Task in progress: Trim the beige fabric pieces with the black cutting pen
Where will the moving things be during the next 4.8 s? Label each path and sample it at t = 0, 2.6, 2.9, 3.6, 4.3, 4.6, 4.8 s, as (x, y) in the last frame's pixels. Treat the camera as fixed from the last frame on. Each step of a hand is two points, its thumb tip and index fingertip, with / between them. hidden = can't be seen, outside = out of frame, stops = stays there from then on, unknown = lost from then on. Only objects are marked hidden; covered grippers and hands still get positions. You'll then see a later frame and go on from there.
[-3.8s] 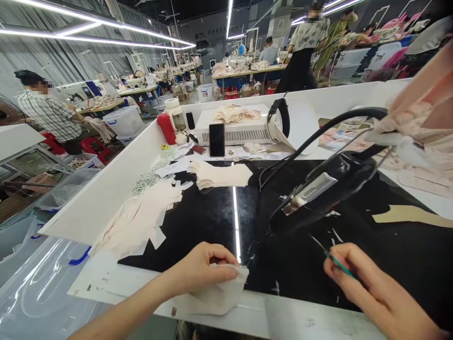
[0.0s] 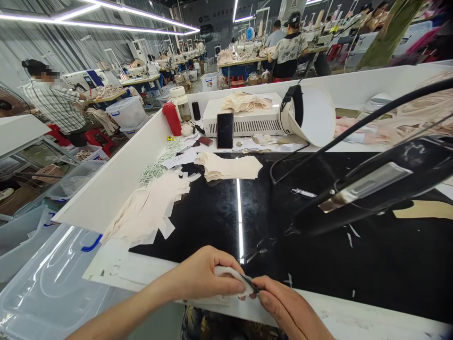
beige fabric piece: (229, 277) (209, 280) (228, 255) (214, 209) (225, 166) stops
left hand: (245, 291)/(248, 292) (232, 258)/(231, 259) (227, 253)/(233, 251) (202, 186)/(202, 188) (207, 170)/(210, 172) (206, 168)/(211, 169) (205, 150)/(210, 151)

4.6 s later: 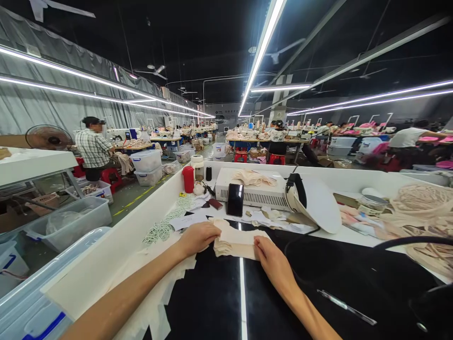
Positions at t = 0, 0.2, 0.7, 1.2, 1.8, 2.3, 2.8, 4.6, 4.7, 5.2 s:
beige fabric piece: hidden hidden hidden hidden hidden hidden hidden (209, 338) outside outside
left hand: (217, 236)/(222, 238) (219, 216)/(224, 217) (221, 231)/(226, 232) (213, 228)/(222, 229) (231, 237)/(230, 230) (226, 239)/(230, 233) (230, 236)/(230, 225) (208, 306)/(202, 299) (215, 325)/(208, 315) (235, 339)/(226, 339)
right hand: (257, 245)/(253, 248) (253, 233)/(252, 233) (251, 238)/(252, 239) (259, 248)/(251, 247) (255, 249)/(253, 244) (260, 250)/(252, 237) (260, 252)/(252, 239) outside outside outside

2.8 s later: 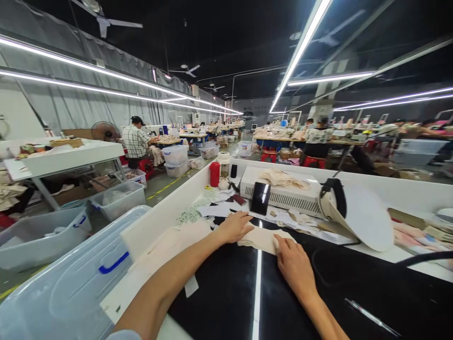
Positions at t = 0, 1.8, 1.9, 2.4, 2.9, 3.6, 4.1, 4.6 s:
beige fabric piece: hidden (230, 297) (233, 310) (229, 335) (231, 329) (254, 290) (254, 331) (236, 328)
left hand: (251, 230)/(252, 220) (231, 274)/(225, 270) (236, 289)/(230, 283) (252, 306)/(243, 307) (248, 298)/(247, 297) (227, 277)/(235, 280) (245, 330)/(243, 333) outside
right hand: (281, 250)/(273, 236) (273, 318)/(243, 319) (261, 321)/(241, 328) outside outside (281, 294)/(275, 294) outside unknown

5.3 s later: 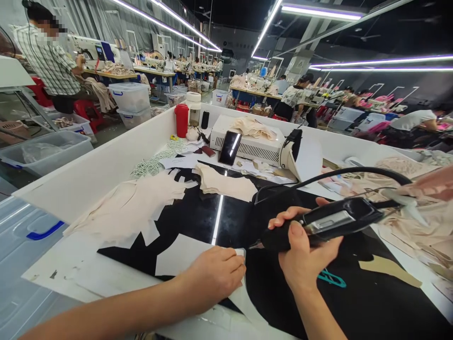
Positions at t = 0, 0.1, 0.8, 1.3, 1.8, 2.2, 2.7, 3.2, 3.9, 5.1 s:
beige fabric piece: (201, 259) (201, 259) (201, 259) (199, 259) (198, 259) (199, 259) (197, 258) (196, 257) (196, 257) (194, 252)
black cutting pen: (322, 224) (316, 220) (303, 217) (305, 216) (308, 215) (311, 217) (315, 217) (315, 216) (318, 217) (396, 275)
left hand: (245, 279)/(245, 271) (245, 279)/(245, 272) (243, 277)/(246, 271) (242, 275)/(246, 271) (241, 275)/(244, 270) (239, 274)/(244, 270) (238, 273)/(243, 269) (238, 273)/(244, 268) (239, 273)/(244, 267) (245, 292)/(248, 280)
right hand: (287, 217)/(322, 201) (286, 218)/(318, 201) (286, 220)/(308, 200) (285, 220)/(307, 202) (287, 218)/(308, 201) (284, 220)/(306, 203) (282, 218)/(305, 204) (276, 216)/(299, 203) (273, 218)/(297, 204) (318, 257)/(343, 237)

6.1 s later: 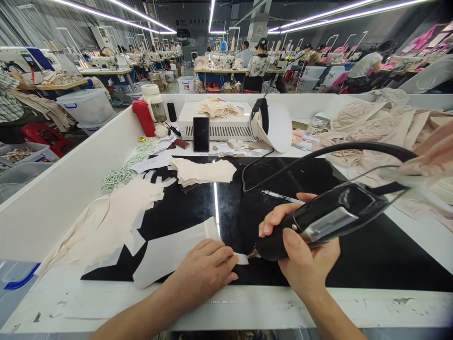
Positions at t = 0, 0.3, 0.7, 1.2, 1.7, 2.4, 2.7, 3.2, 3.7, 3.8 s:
beige fabric piece: (184, 247) (184, 248) (184, 247) (185, 247) (185, 248) (185, 247) (184, 247) (184, 246) (214, 245) (216, 248)
black cutting pen: (320, 221) (325, 228) (329, 230) (309, 215) (302, 213) (316, 228) (306, 227) (319, 229) (314, 195) (306, 189)
left hand: (240, 276)/(239, 260) (239, 275)/(240, 260) (233, 271)/(235, 262) (233, 272)/(236, 261) (234, 271)/(237, 261) (233, 271)/(237, 260) (233, 271)/(239, 260) (232, 270)/(237, 260) (212, 257)/(219, 255) (212, 265)/(219, 264)
right hand: (281, 224)/(300, 199) (283, 233)/(301, 206) (287, 235)/(306, 206) (272, 221)/(291, 194) (266, 218)/(285, 193) (277, 231)/(296, 202) (268, 230)/(287, 203) (279, 230)/(300, 205) (280, 195)/(301, 179) (274, 191)/(295, 175)

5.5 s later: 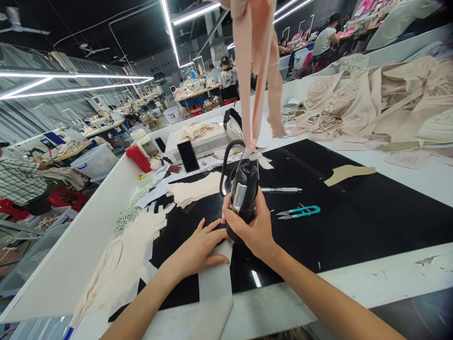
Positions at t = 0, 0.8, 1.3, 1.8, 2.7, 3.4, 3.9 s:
beige fabric piece: (215, 280) (216, 286) (219, 287) (204, 281) (209, 283) (209, 286) (208, 287)
black cutting pen: hidden (242, 207) (236, 199) (238, 206) (256, 214) (224, 194) (222, 194)
left hand: (228, 264)/(235, 242) (228, 266)/(239, 230) (219, 270)/(224, 267) (199, 256)/(212, 250) (209, 257)/(217, 248) stops

